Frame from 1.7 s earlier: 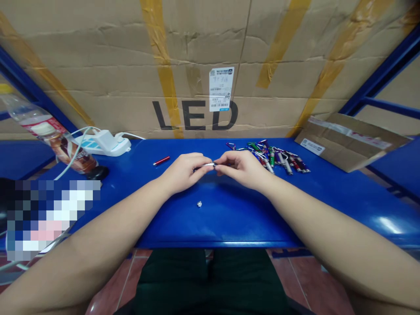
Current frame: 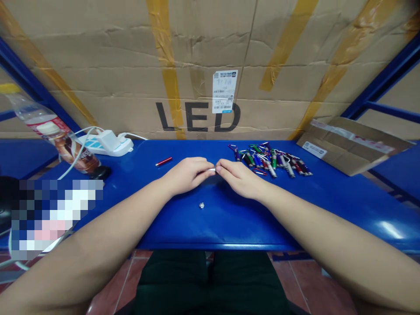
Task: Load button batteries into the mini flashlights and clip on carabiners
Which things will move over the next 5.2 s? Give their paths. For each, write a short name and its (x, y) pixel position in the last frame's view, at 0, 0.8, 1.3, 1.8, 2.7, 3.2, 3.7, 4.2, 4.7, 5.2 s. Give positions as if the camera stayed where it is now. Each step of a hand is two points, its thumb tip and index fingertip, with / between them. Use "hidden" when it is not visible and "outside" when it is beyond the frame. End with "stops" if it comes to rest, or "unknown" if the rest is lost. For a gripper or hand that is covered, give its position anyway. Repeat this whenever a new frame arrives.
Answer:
silver mini flashlight: (211, 170) (211, 169) (209, 169) (234, 158) (225, 156) stops
red mini flashlight: (164, 162) (164, 162) (164, 162) (174, 161) (191, 159) (199, 163) (206, 170) (206, 171) (205, 170) (195, 160)
button battery: hidden hidden hidden (205, 164) (213, 169) (218, 173) (213, 171) (213, 173) (210, 172) hidden
left hand: (215, 173)/(215, 175) (214, 172)/(216, 172) (211, 171)/(216, 165) (173, 154)/(172, 149) (195, 163)/(197, 161) (202, 166)/(208, 165) (213, 177)/(215, 172) (213, 178)/(214, 173) (210, 176)/(211, 170) (199, 166)/(203, 162)
right hand: (215, 167)/(220, 177) (214, 166)/(221, 178) (218, 171)/(220, 170) (236, 163)/(238, 165) (220, 173)/(219, 176) (222, 172)/(217, 172) (219, 172)/(218, 174) (217, 175)/(217, 179) (219, 173)/(218, 175) (212, 175)/(205, 169)

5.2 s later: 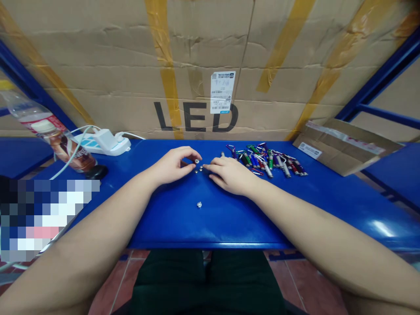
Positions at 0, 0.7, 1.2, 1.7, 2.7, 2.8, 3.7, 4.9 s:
red mini flashlight: (193, 159) (195, 163) (201, 166) (201, 167) (197, 161) (195, 162) (199, 164) (192, 158)
button battery: (201, 167) (217, 178) (209, 166) (208, 170) hidden hidden hidden hidden
button battery: (201, 170) (201, 170) hidden hidden (210, 176) (211, 176) (207, 168) hidden
left hand: (197, 165)/(201, 161) (201, 167)/(205, 164) (208, 172)/(210, 168) (209, 174)/(209, 169) (201, 168)/(203, 161) (201, 169)/(202, 164) (203, 173)/(204, 165) (199, 163)/(201, 159)
right hand: (210, 175)/(203, 168) (222, 179)/(218, 180) (213, 166)/(212, 168) (212, 169)/(211, 171) (213, 175)/(210, 176) (213, 175)/(211, 176) (210, 169)/(210, 170) (205, 206)/(195, 197)

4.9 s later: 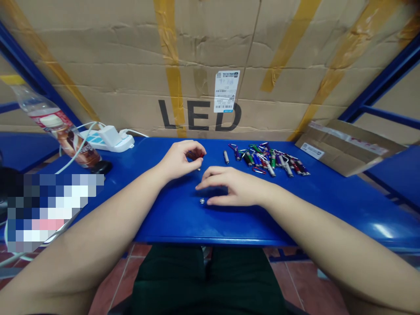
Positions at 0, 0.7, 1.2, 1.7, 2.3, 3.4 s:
red mini flashlight: (196, 154) (203, 158) (207, 162) (205, 165) (209, 163) (208, 162)
small silver end cap: (202, 201) (218, 164) (214, 163) (212, 166) (218, 164) (218, 163)
left hand: (202, 160)/(205, 156) (209, 162)/(212, 155) (216, 170)/(210, 163) (218, 159)/(203, 168) (216, 166)/(216, 165) (217, 165)/(213, 165)
right hand: (208, 201)/(198, 192) (218, 166)/(220, 164) (215, 166)/(217, 165) (215, 169)/(214, 173) (214, 162)/(219, 170) (217, 165)/(224, 175)

